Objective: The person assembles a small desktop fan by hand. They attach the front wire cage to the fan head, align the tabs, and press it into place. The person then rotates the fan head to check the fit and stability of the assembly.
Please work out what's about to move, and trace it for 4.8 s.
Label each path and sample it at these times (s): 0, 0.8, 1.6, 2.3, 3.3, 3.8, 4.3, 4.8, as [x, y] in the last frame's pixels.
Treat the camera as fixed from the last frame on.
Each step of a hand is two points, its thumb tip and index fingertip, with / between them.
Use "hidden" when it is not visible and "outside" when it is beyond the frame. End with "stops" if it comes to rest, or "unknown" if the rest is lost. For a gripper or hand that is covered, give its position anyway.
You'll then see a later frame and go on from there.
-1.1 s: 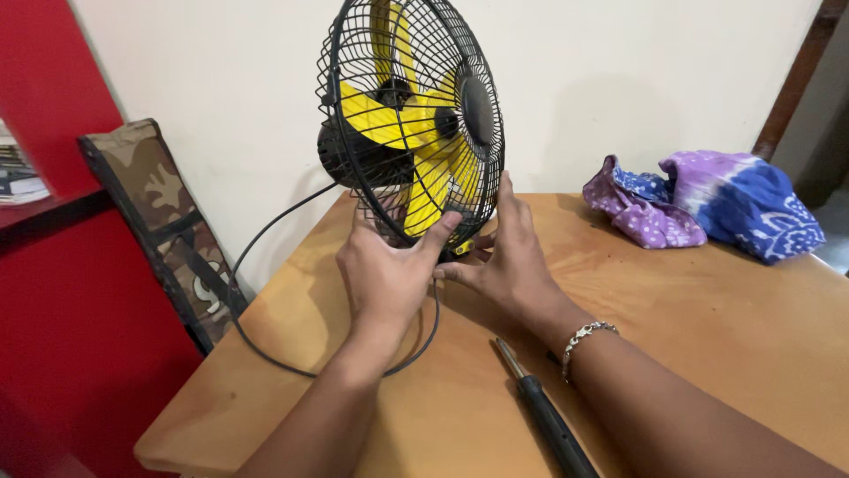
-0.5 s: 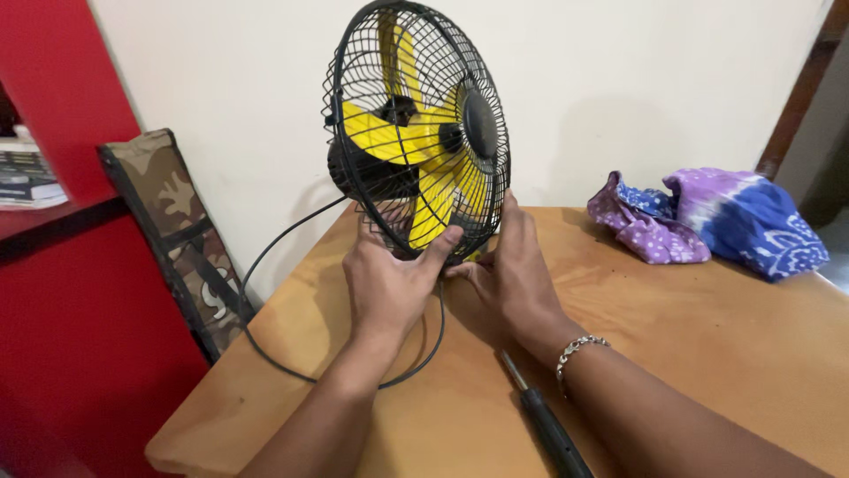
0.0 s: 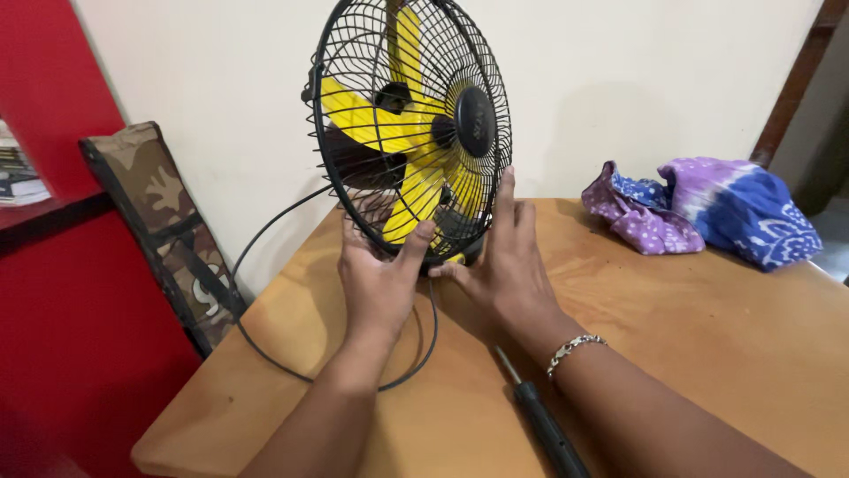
black desk fan with yellow blades: [414, 135] [410, 144] [413, 143] [486, 125] [491, 135] [497, 139] [493, 130] [493, 130]
left hand: [426, 221]/[392, 202] [439, 237]/[370, 204] [306, 218]/[374, 208] [392, 171]/[419, 186] [402, 194]/[408, 194] stops
right hand: [434, 275]/[518, 168] [440, 274]/[513, 180] [536, 183]/[494, 186] [549, 176]/[557, 172] [600, 189]/[591, 193] stops

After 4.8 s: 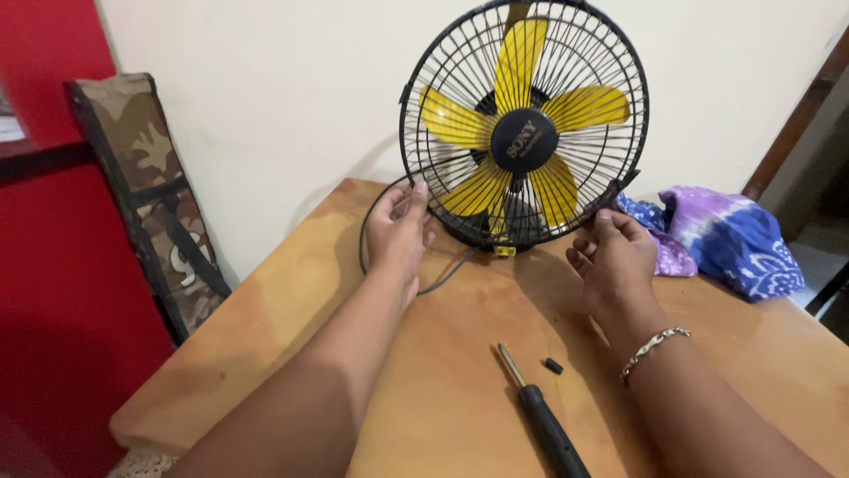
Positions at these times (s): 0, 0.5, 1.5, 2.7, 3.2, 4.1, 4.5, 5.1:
left hand: [423, 186]/[421, 192] [422, 184]/[412, 187] [499, 231]/[486, 166] [494, 230]/[486, 168] [450, 193]/[430, 149] [463, 309]/[450, 251] stops
right hand: [604, 213]/[596, 216] [605, 207]/[601, 213] [514, 225]/[536, 163] [513, 229]/[533, 165] [610, 184]/[642, 143] [617, 317]/[618, 282] [621, 316]/[622, 288] [622, 319]/[625, 289]

